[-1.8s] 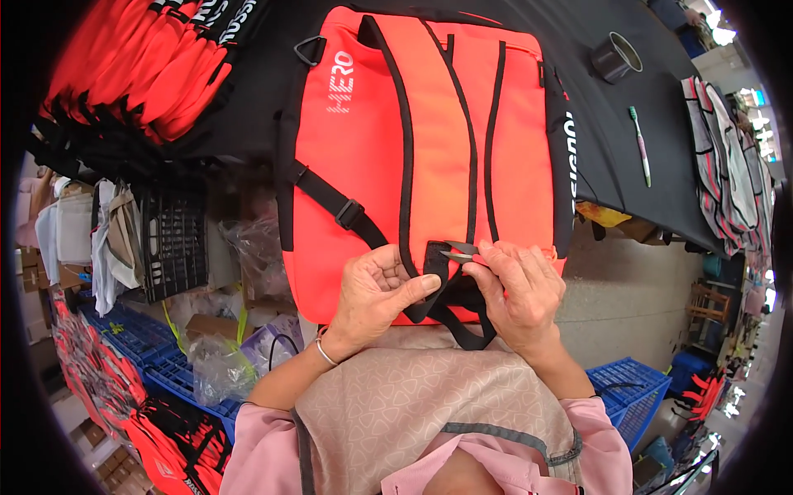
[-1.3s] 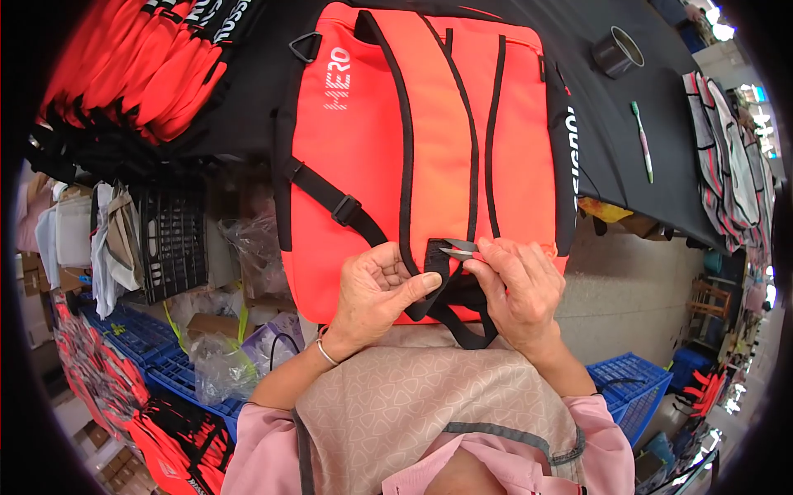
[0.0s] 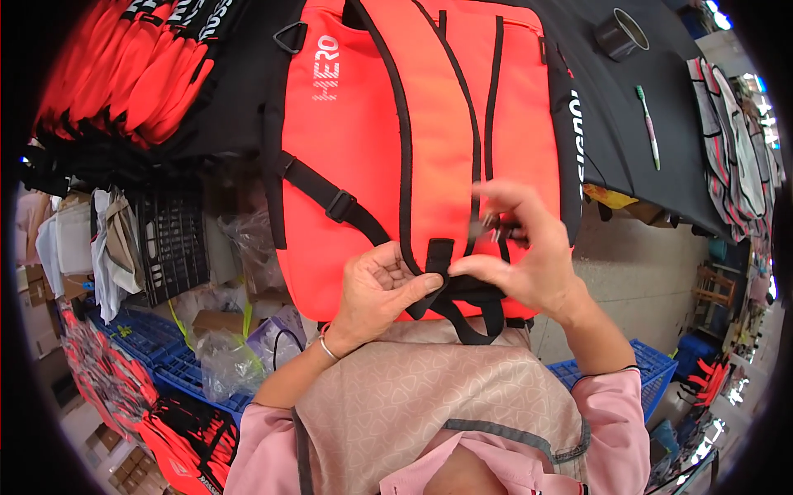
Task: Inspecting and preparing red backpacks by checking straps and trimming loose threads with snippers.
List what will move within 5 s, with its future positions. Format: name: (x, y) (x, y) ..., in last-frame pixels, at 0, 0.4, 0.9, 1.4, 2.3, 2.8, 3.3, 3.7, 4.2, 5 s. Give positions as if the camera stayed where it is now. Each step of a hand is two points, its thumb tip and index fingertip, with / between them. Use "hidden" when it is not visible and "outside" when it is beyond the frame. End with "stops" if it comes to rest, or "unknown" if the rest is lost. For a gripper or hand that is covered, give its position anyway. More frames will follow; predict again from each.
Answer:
thread snippers with orange cord: (493, 226) (449, 278) (532, 253) (458, 270) (480, 235) (470, 231) (464, 230) (472, 255) (519, 202) (495, 197)
left hand: (434, 278)/(433, 258) (436, 277)/(431, 261) (436, 269)/(426, 256) (436, 251)/(415, 256) (446, 261)/(448, 235) (446, 263)/(447, 235) (445, 267)/(450, 238) (448, 265)/(451, 237) (446, 251)/(424, 254) (444, 267)/(438, 250)
right hand: (464, 250)/(475, 206) (441, 269)/(443, 257) (508, 245)/(516, 247) (450, 255)/(437, 242) (488, 246)/(496, 220) (486, 243)/(485, 219) (485, 238)/(485, 222) (479, 246)/(454, 213) (481, 228)/(480, 218) (452, 220)/(454, 215)

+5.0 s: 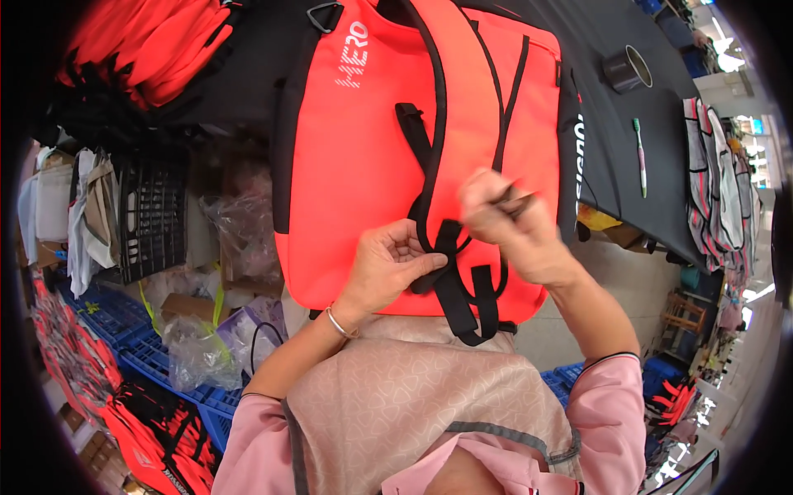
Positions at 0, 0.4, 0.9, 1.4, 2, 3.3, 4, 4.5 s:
red backpack with black trim: (425, 146) (426, 146) (431, 147) (440, 142) (424, 163) (423, 156) (427, 150) (417, 138)
thread snippers with orange cord: (509, 202) (513, 206) (605, 183) (529, 122) (555, 124) (554, 123) (567, 105) (377, 42)
left hand: (441, 267)/(436, 250) (438, 261)/(435, 243) (248, 253)/(238, 216) (470, 121)/(479, 71) outside outside (221, 113)/(235, 127) (349, 185)/(313, 156)
right hand: (466, 219)/(467, 215) (483, 197)/(507, 213) (593, 172)/(597, 167) (525, 120)/(529, 116) (544, 107)/(541, 113) (546, 120)/(546, 119) (556, 92)/(551, 103) (348, 44)/(383, 68)

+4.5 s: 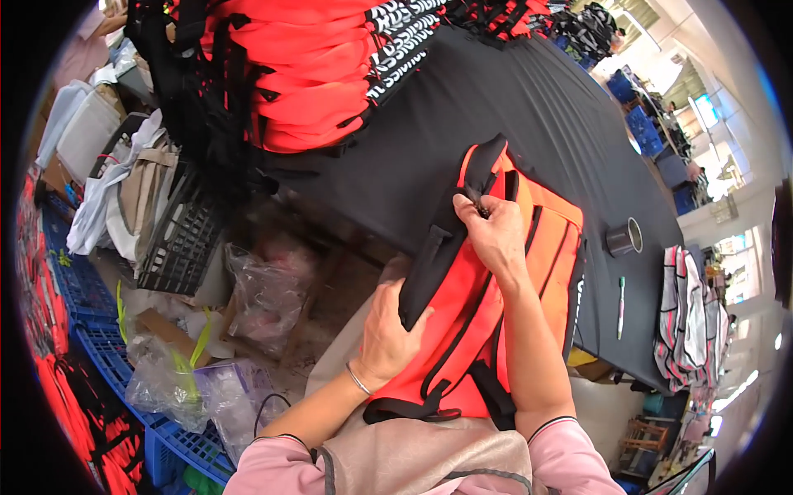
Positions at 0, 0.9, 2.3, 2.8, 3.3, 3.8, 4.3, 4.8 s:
red backpack with black trim: (489, 291) (485, 311) (478, 299) (474, 307) (466, 308) (460, 307) (464, 307) (467, 303)
thread snippers with orange cord: (478, 207) hidden (397, 356) (409, 295) (393, 299) (392, 296) (391, 292) (390, 288)
left hand: (428, 309)/(409, 279) (429, 353)/(413, 326) (416, 364)/(407, 332) (376, 331)/(375, 315) (382, 331)/(383, 320) (382, 330)/(375, 327) (379, 324)/(376, 322) (423, 349)/(405, 331)
right hand: (458, 199)/(474, 228) (529, 198)/(525, 214) (404, 349)/(389, 341) (409, 308)/(407, 279) (396, 308)/(403, 286) (391, 306)/(398, 290) (399, 303)/(407, 289) (396, 300)/(398, 277)

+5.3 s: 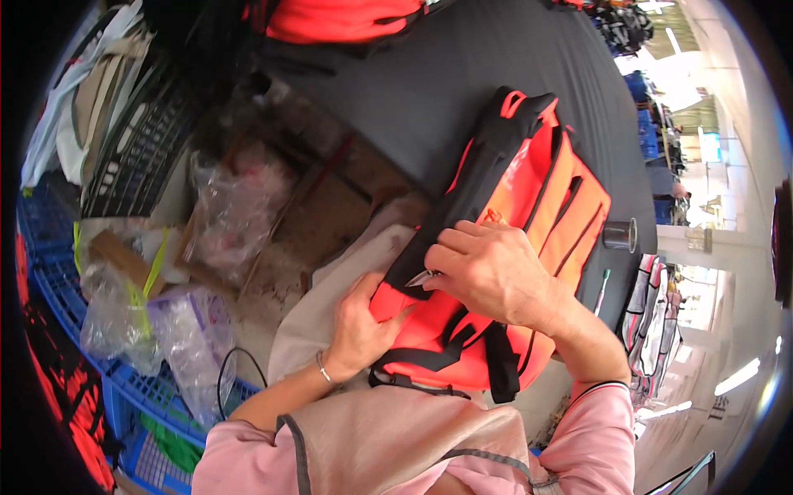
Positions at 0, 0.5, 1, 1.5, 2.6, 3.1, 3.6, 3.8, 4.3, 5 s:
red backpack with black trim: (502, 247) (517, 248) (510, 243) (498, 249) (489, 240) (482, 236) (495, 242) (498, 243) (508, 242) (505, 229)
thread snippers with orange cord: (425, 277) (496, 215) (479, 248) (491, 225) (515, 232) hidden hidden hidden hidden (475, 159)
left hand: (413, 306)/(390, 290) (394, 303)/(392, 281) (367, 296)/(369, 272) (380, 299)/(375, 263) (398, 165)/(393, 152) (409, 147)/(394, 132) (417, 146)/(419, 159) (423, 150)/(423, 162) (446, 181)/(430, 156) (429, 155)/(432, 183)
right hand: (435, 283)/(443, 264) (483, 212)/(504, 218) (470, 248)/(480, 230) (475, 224)/(471, 216) (503, 217)/(492, 215) (592, 272)/(587, 265) (578, 264)/(579, 259) (579, 264)/(581, 260) (598, 215)/(601, 202) (472, 172)/(493, 154)

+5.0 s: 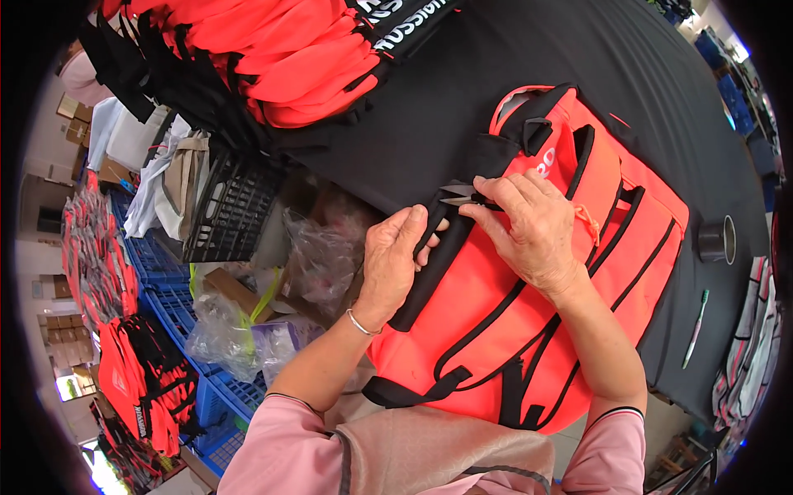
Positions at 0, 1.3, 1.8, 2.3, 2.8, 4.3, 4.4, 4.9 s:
thread snippers with orange cord: (468, 196) (461, 184) (473, 195) (473, 195) (466, 194) (483, 218) (478, 215) (471, 213)
right hand: (471, 209)/(485, 185) (463, 193)/(473, 176) (480, 206)/(491, 184) (476, 203)/(491, 185) (472, 203)/(484, 184) (482, 229)/(504, 215) (477, 227)/(497, 215) (474, 221)/(493, 211)

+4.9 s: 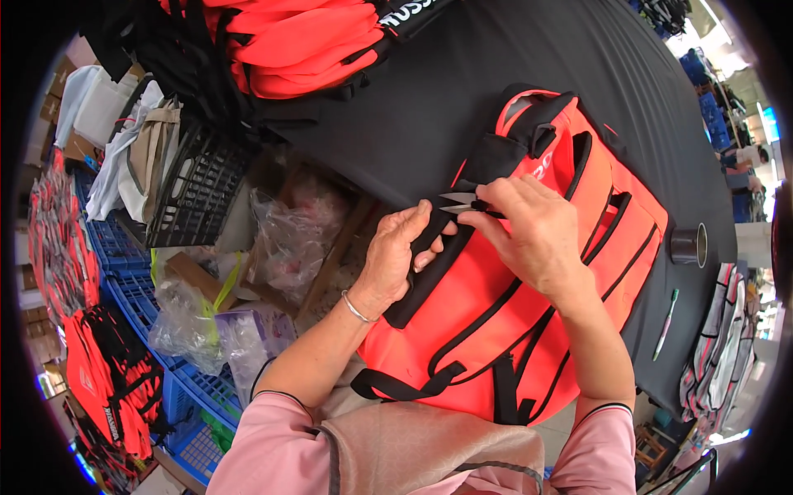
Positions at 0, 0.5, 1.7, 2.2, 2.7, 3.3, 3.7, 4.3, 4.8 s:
red backpack with black trim: (513, 267) (516, 270) (514, 276) (537, 273) (510, 259) (491, 244) (497, 246) (492, 235) (482, 239)
thread snippers with orange cord: (471, 203) (429, 205) (508, 215) (548, 209) (666, 266) (667, 276) stops
green and white toothbrush: (667, 324) (667, 324) (667, 324) (667, 324) (667, 324) (704, 309) (705, 252) (703, 255) (697, 254)
left hand: (424, 197)/(449, 228) (422, 212)/(449, 219) (436, 228)/(442, 225) (429, 224)/(424, 210) (373, 171)/(377, 163) (362, 138)/(372, 136) (361, 146)/(368, 144) (384, 193)/(376, 174) (342, 271)/(337, 243)
right hand: (474, 211)/(495, 202) (464, 204)/(453, 181) (506, 213)/(529, 212) (516, 205)/(539, 206) (655, 261)/(655, 261) (688, 319)/(689, 319) (703, 259)/(701, 257) (692, 258)/(690, 256) (683, 260)/(680, 258)

